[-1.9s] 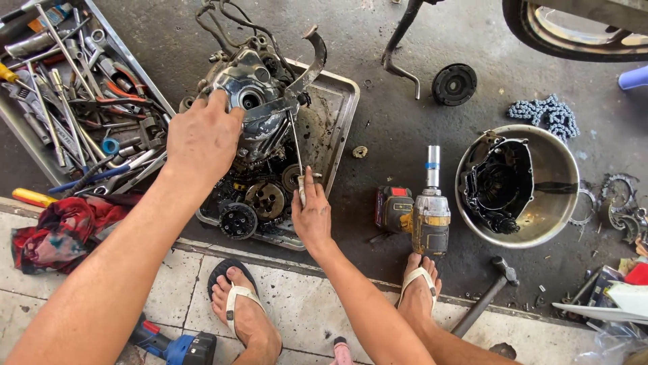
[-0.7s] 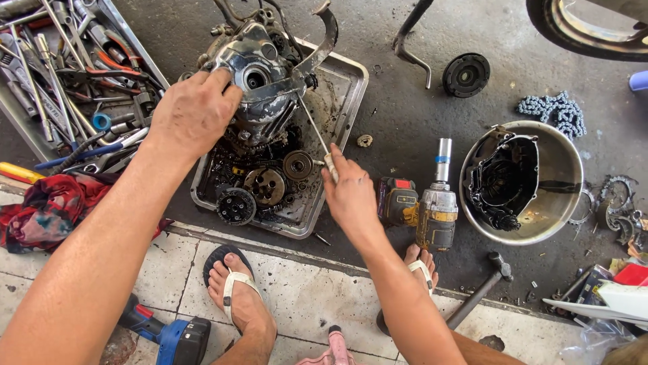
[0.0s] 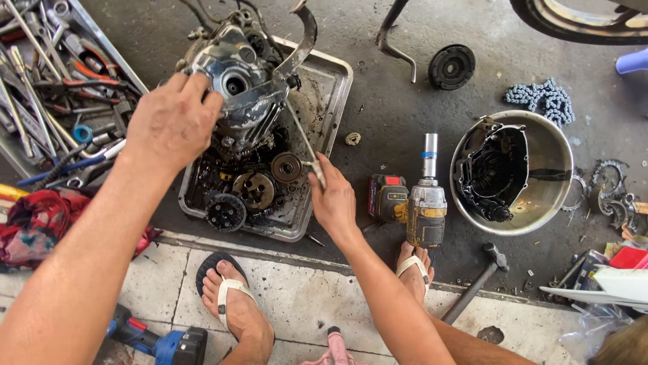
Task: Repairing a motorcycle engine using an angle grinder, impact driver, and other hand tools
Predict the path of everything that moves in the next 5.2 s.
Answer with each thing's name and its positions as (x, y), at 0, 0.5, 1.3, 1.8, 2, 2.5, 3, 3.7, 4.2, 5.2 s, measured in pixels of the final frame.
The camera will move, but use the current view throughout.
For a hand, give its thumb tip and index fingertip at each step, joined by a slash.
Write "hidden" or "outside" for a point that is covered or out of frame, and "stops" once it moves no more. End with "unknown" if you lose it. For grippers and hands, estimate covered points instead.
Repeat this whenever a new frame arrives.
motorcycle engine with shift lever: (235, 89) (238, 97) (241, 96) (245, 103) (249, 88) (229, 81) (234, 80) (244, 141) stops
small screwdriver with cream handle: (308, 145) (329, 157) (356, 172) stops
left hand: (208, 102)/(199, 102) (245, 118)/(219, 108) (266, 76)/(226, 59) (248, 40)/(224, 32) (245, 64)/(225, 61) (192, 61)/(193, 48) (184, 61)/(211, 73) (93, 93)/(83, 84) (94, 169)/(85, 166) (33, 119)/(21, 106)
right hand: (311, 175)/(316, 154) (337, 133)/(350, 116) (288, 22)/(306, 29) (299, 31)/(318, 39) (297, 27)/(303, 24) (206, 125)/(206, 97) (201, 131)/(214, 126) (250, 215)/(236, 206) (280, 268)/(272, 263) (339, 277)/(332, 276)

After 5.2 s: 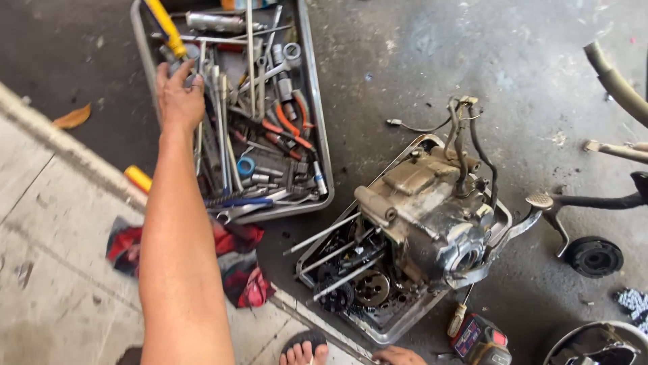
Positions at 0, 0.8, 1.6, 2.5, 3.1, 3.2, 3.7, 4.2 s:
long screwdriver with yellow and blue handle: (180, 53) (389, 172) outside outside outside outside outside outside
left hand: (196, 82)/(192, 63) (287, 253)/(274, 245) (420, 287)/(421, 284) (423, 281)/(421, 281) (400, 308)/(384, 297) (404, 306)/(383, 296) (423, 293)/(417, 301) (431, 288)/(426, 295)
right hand: (380, 364)/(372, 357) (494, 336)/(529, 305) (398, 336)/(411, 312) (410, 325)/(414, 301) outside outside outside outside

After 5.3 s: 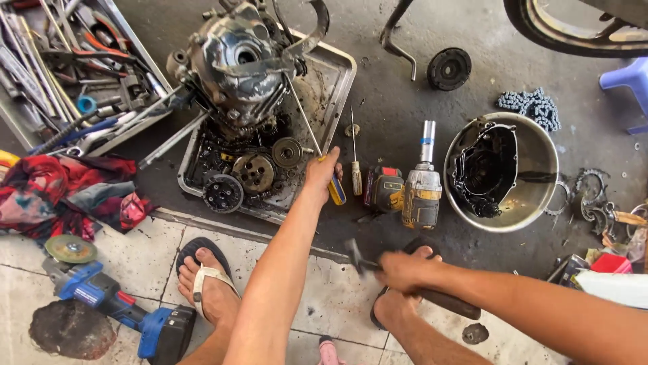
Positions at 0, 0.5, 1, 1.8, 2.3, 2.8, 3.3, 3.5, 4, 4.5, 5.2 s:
motorcycle engine with shift lever: (238, 71) (238, 71) (238, 71) (238, 71) (238, 71) (240, 75) (251, 59) (249, 59) (250, 61) (245, 72) (247, 73)
long screwdriver with yellow and blue handle: (319, 152) (320, 152) (318, 155) (319, 151) (315, 148) (316, 153) (311, 157) (314, 153) (325, 128) (366, 139) (323, 174)
ball-peen hammer: (410, 285) (400, 261) (411, 302) (391, 270) (378, 284) (377, 225) stops
left hand: (336, 147)/(332, 160) (335, 147)/(336, 157) (335, 154)/(335, 161) (336, 142)/(332, 158) (331, 143)/(333, 161) (250, 5)/(242, 24) (270, 54)/(219, 20) (282, 81)/(205, 24) (274, 81)/(217, 30) (262, 92)/(206, 40) (260, 96)/(210, 33)
right hand: (381, 280)/(392, 280) (372, 244)/(375, 245) (392, 304)/(405, 307) (370, 256)/(370, 239) (327, 223)/(351, 184) (324, 183)/(334, 164) (310, 201)/(328, 172) (316, 190)/(314, 170) (335, 155)/(333, 161) (366, 156)/(368, 164) (325, 186)/(331, 162)

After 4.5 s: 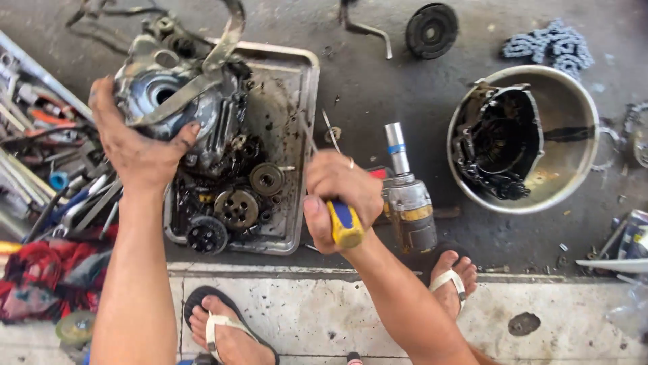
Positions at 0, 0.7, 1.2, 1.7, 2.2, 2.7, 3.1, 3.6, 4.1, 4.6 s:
motorcycle engine with shift lever: (174, 101) (178, 100) (159, 127) stops
long screwdriver with yellow and blue handle: (319, 162) (317, 172) (321, 195) (326, 219) stops
blue cordless angle grinder: (81, 353) (81, 353) (81, 353) (177, 290) (86, 345) (281, 191) (275, 165) (265, 164) (259, 163) (255, 160)
left hand: (199, 120)/(110, 82) (202, 122)/(114, 69) (64, 349)/(8, 327) (198, 302)/(188, 303) (127, 358)/outside (281, 262)/(241, 217) (293, 226)/(265, 193) (305, 262)/(255, 195) (300, 256)/(250, 194) (301, 258)/(249, 190)
right hand: (309, 200)/(316, 206) (320, 187)/(320, 160) (294, 222)/(284, 201) (293, 280)/(279, 261) outside/(186, 353) (257, 218)/(263, 217) (254, 206)/(256, 188) (247, 189)/(252, 182) (243, 189)/(247, 183) (242, 189)/(243, 181)

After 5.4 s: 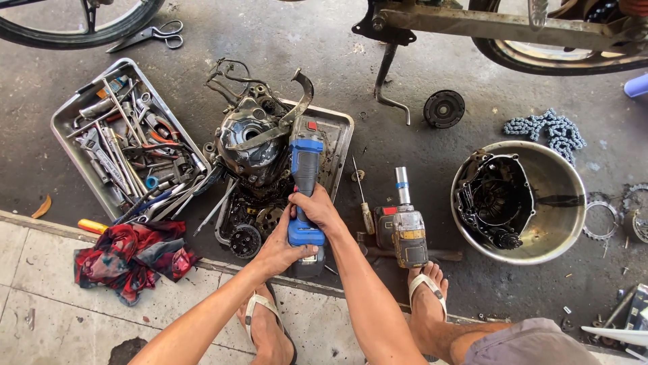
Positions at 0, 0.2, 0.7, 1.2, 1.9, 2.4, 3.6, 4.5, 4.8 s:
left hand: (326, 249)/(294, 203) (325, 248)/(294, 202) (322, 246)/(292, 201) (313, 250)/(286, 203) (309, 245)/(283, 199) (304, 246)/(282, 200) stops

